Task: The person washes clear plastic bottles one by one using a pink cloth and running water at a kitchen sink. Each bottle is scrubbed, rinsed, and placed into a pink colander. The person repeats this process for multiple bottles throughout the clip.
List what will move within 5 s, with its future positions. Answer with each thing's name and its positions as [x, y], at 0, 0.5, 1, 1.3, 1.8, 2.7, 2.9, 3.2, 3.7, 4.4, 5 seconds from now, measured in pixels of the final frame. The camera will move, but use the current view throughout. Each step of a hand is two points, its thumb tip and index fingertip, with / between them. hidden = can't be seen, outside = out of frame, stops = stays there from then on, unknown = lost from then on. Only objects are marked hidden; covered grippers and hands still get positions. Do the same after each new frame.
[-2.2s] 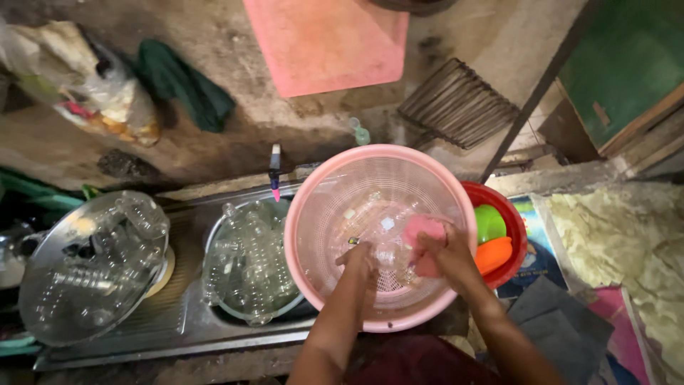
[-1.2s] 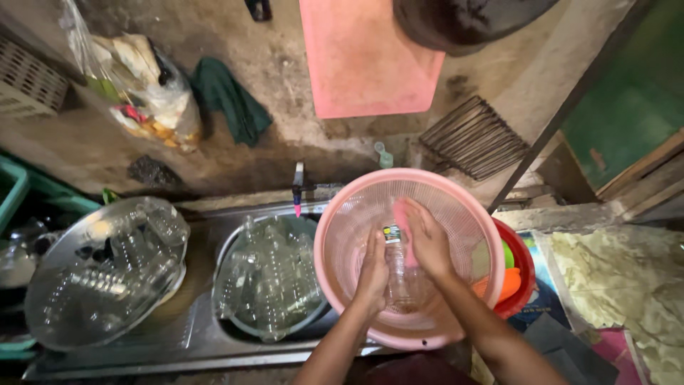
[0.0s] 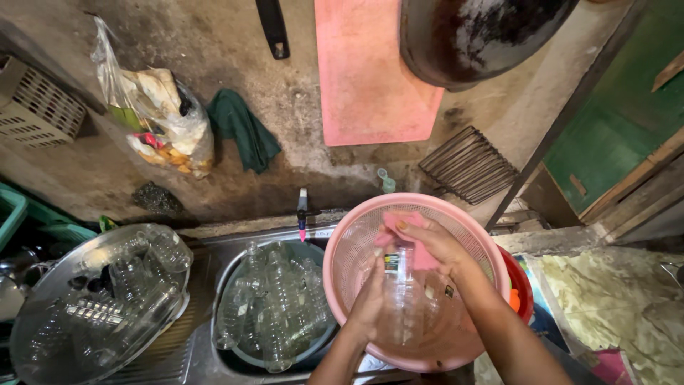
pink cloth: [414, 237] [414, 245] [408, 246] [415, 240] [384, 268] [415, 242] [411, 243] [416, 246] [376, 283] [385, 279] [338, 288]
clear plastic bottle: [399, 294] [399, 281] [396, 283] [397, 282] [369, 273] [399, 295] [393, 294] [400, 291] [363, 266] [353, 281] [232, 313]
left hand: [375, 265]/[389, 257] [415, 306]/[388, 257] [414, 303]/[380, 250] [400, 276]/[380, 244] [357, 242]/[389, 245] [375, 257]/[397, 262] [412, 287]/[387, 253] [401, 268]/[397, 248] [352, 239]/[379, 254] [332, 264]/[361, 261] [246, 322]/[211, 319]
right hand: [399, 224]/[388, 214] [403, 224]/[396, 224] [398, 226]/[393, 226] [412, 213]/[409, 204] [370, 273]/[363, 251] [404, 222]/[392, 222] [409, 220]/[402, 228] [420, 219]/[408, 221] [365, 310]/[360, 285] [377, 271]/[377, 256] [331, 270]/[332, 253]

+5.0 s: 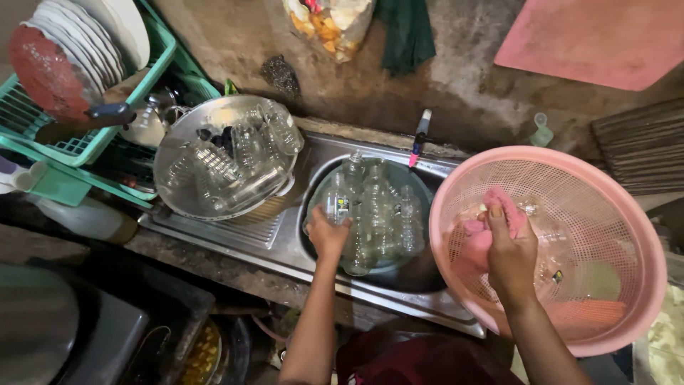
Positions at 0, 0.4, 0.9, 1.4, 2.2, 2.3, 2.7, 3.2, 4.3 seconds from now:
pink cloth: [487, 227] [478, 230] [468, 229] [537, 255] [611, 299] [619, 302] [591, 258] [569, 237] [603, 225]
clear plastic bottle: hidden hidden hidden hidden [524, 303] [539, 304] [539, 247] [533, 238] [541, 269]
left hand: [351, 221]/[321, 207] [353, 215]/[325, 196] [355, 211]/[330, 190] [481, 227]/[479, 208] [547, 302]/[545, 274] [566, 303]/[562, 284] [533, 225]/[535, 232] [527, 228]/[519, 213] [542, 277]/[566, 269]
right hand: [492, 205]/[491, 189] [483, 206]/[482, 192] [473, 201]/[472, 189] [568, 234]/[558, 224] [653, 280]/[627, 275] [655, 279]/[635, 273] [622, 247]/[621, 229] [574, 226]/[582, 203] [599, 208]/[586, 194]

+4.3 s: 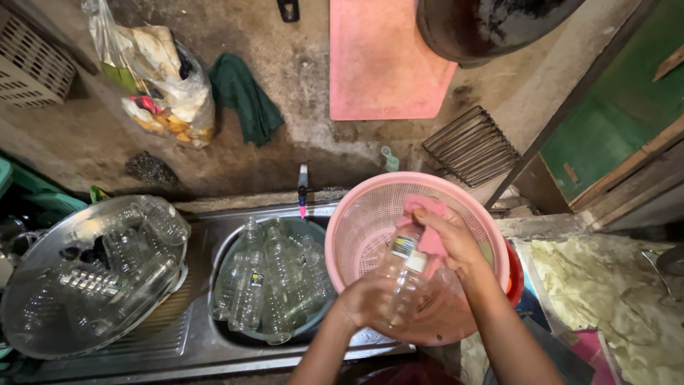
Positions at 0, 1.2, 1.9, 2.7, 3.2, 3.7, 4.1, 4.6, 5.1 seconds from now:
pink cloth: [427, 225] [412, 226] [392, 249] [421, 230] [430, 225] [335, 283] [308, 219] [276, 209] [291, 216]
clear plastic bottle: [401, 276] [394, 273] [375, 245] [395, 267] [407, 270] [321, 254] [301, 223] [316, 275] [316, 275]
left hand: [399, 283]/[421, 268] [382, 248]/[400, 251] [353, 233]/[377, 235] [422, 288]/[394, 237] [425, 290]/[408, 252] [306, 247]/[327, 242] [271, 235]/[269, 228] [272, 271]/[265, 248] [272, 270]/[266, 249]
right hand: [419, 213]/[410, 205] [408, 203]/[401, 203] [382, 267]/[371, 256] [417, 206]/[409, 204] [430, 209]/[421, 199] [323, 314]/[333, 255] [291, 233]/[311, 206] [271, 230]/[284, 199] [282, 217]/[293, 214]

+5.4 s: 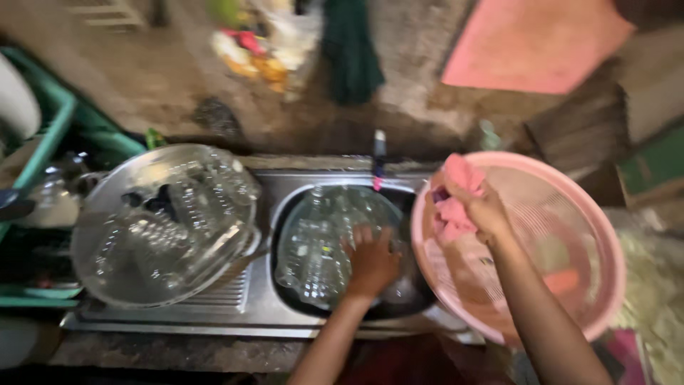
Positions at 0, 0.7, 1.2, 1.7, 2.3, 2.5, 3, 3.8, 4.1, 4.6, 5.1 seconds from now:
pink cloth: [456, 198] [496, 280] [485, 267] [586, 237] [535, 238] [539, 230] [554, 206] [563, 209] [513, 247] [562, 219] [536, 219]
clear plastic bottle: hidden hidden hidden [518, 228] [507, 213] [517, 255] [540, 252] [539, 268] [484, 213] [520, 271] [513, 250]
left hand: [400, 255]/[389, 231] [506, 285]/[506, 280] [495, 270]/[484, 252] [517, 215]/[502, 203] [506, 219]/[483, 197] [519, 221]/[511, 205] [553, 280]/[530, 214] [559, 270]/[542, 230] [471, 202]/[467, 195] [520, 224]/[517, 219] [529, 229]/[506, 205]
right hand: [452, 184]/[450, 180] [490, 283]/[491, 271] [487, 279]/[486, 267] [574, 243]/[596, 185] [519, 255]/[553, 213] [536, 211]/[546, 187] [563, 186]/[554, 181] [569, 194]/[550, 188] [497, 269]/[496, 241] [551, 198]/[538, 189] [544, 199]/[521, 193]

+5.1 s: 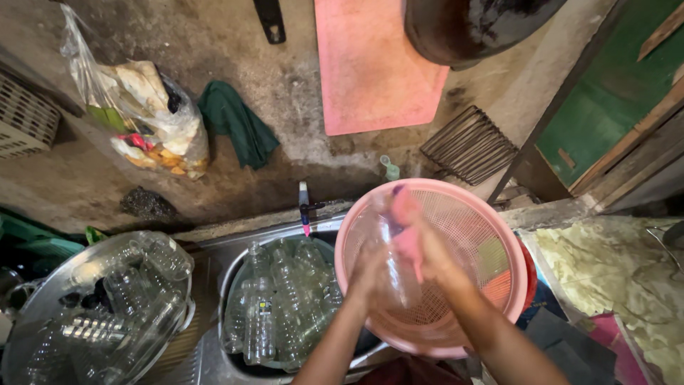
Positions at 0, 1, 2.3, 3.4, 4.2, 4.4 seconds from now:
pink cloth: [406, 230] [419, 254] [416, 232] [393, 265] [431, 241] [438, 238]
clear plastic bottle: [392, 262] [393, 252] [401, 235] hidden hidden hidden
clear plastic bottle: [439, 253] [439, 253] [439, 253] [384, 253] [419, 296] [435, 336]
left hand: [392, 241]/[385, 223] [380, 244]/[362, 239] [381, 250]/[374, 245] [370, 243]/[361, 223] [434, 308]/[399, 254] [407, 316]/[445, 289]
right hand: [403, 212]/[393, 210] [404, 272]/[403, 242] [401, 240]/[407, 220] [374, 305]/[389, 253] [416, 227]/[410, 213] [433, 228]/[412, 218]

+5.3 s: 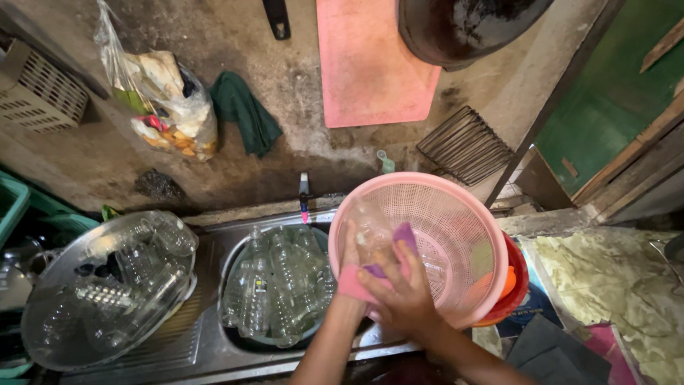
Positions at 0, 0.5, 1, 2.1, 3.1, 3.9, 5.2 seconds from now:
pink cloth: [374, 267] [390, 275] [438, 232] [277, 306] [185, 366] stops
clear plastic bottle: [372, 246] [374, 254] [416, 288] [393, 250] stops
left hand: [348, 230]/[383, 236] [360, 246]/[393, 250] [404, 271]/[421, 271] [264, 312]/[256, 303] [178, 368]/[166, 365] [352, 283]/[331, 275] [349, 323]/[344, 305]
right hand: [366, 296]/[364, 273] [400, 283]/[396, 262] [448, 211]/[436, 216] [283, 299]/[285, 299] [209, 367]/[209, 358] [359, 323]/[361, 295] [405, 285]/[428, 258]

